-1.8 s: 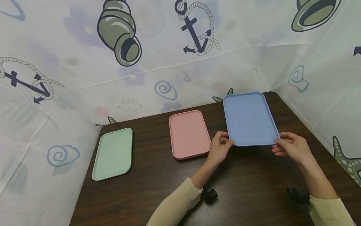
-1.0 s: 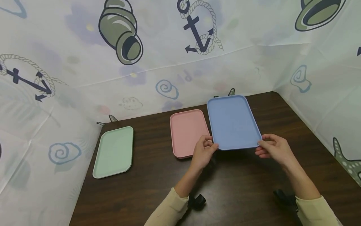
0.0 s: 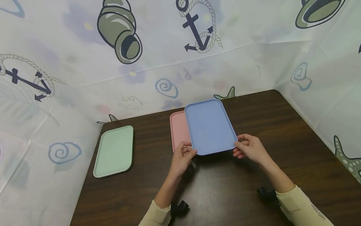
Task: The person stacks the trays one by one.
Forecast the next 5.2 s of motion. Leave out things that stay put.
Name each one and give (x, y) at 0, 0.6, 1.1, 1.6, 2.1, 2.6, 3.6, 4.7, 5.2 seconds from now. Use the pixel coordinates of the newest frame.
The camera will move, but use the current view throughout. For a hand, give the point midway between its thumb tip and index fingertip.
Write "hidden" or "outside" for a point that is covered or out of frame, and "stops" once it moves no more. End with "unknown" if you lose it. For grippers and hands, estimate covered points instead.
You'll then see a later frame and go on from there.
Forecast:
blue tray: (210, 127) (198, 130) (194, 130) (192, 131) stops
left hand: (190, 148) (179, 150) (174, 150) (172, 149) (171, 149) (169, 148) (169, 148) (170, 149) (168, 153)
right hand: (229, 141) (217, 143) (211, 143) (208, 144) (208, 143) (206, 144) (205, 143) stops

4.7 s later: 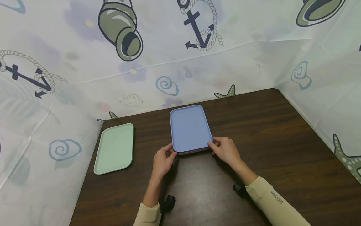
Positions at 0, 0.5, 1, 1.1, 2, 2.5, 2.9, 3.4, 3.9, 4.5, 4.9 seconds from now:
left hand: (170, 148) (168, 151) (161, 161) (160, 163) (145, 170) (133, 172) (117, 174) (97, 175) (90, 173) (90, 169) (91, 169)
right hand: (205, 140) (206, 139) (190, 153) (186, 157) (158, 168) (152, 167) (150, 166) (147, 164) (140, 164) (135, 162) (133, 161)

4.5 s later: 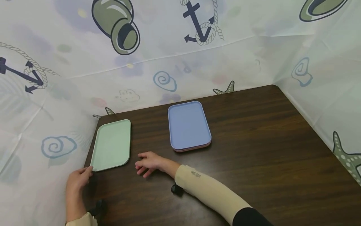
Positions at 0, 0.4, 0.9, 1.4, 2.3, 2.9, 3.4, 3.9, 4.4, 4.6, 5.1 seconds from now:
light green tray: (112, 145) (112, 145) (114, 146) (115, 148) (117, 150) (116, 150) (113, 145) (117, 137) (128, 128) (132, 126) (145, 122)
left hand: (86, 167) (87, 167) (90, 170) (92, 171) (96, 175) (96, 175) (94, 170) (97, 163) (108, 155) (113, 152) (126, 147)
right hand: (132, 160) (130, 159) (130, 158) (132, 156) (132, 157) (133, 154) (132, 150) (138, 143) (149, 134) (154, 132) (167, 128)

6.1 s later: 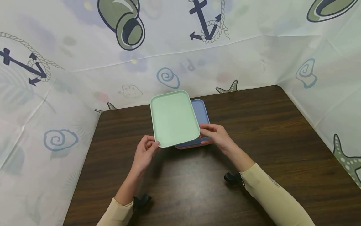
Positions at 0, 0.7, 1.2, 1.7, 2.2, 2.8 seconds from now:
light green tray: (175, 119) (186, 120) (190, 121) stops
left hand: (153, 141) (164, 141) (168, 140) stops
right hand: (194, 129) (204, 131) (208, 131) stops

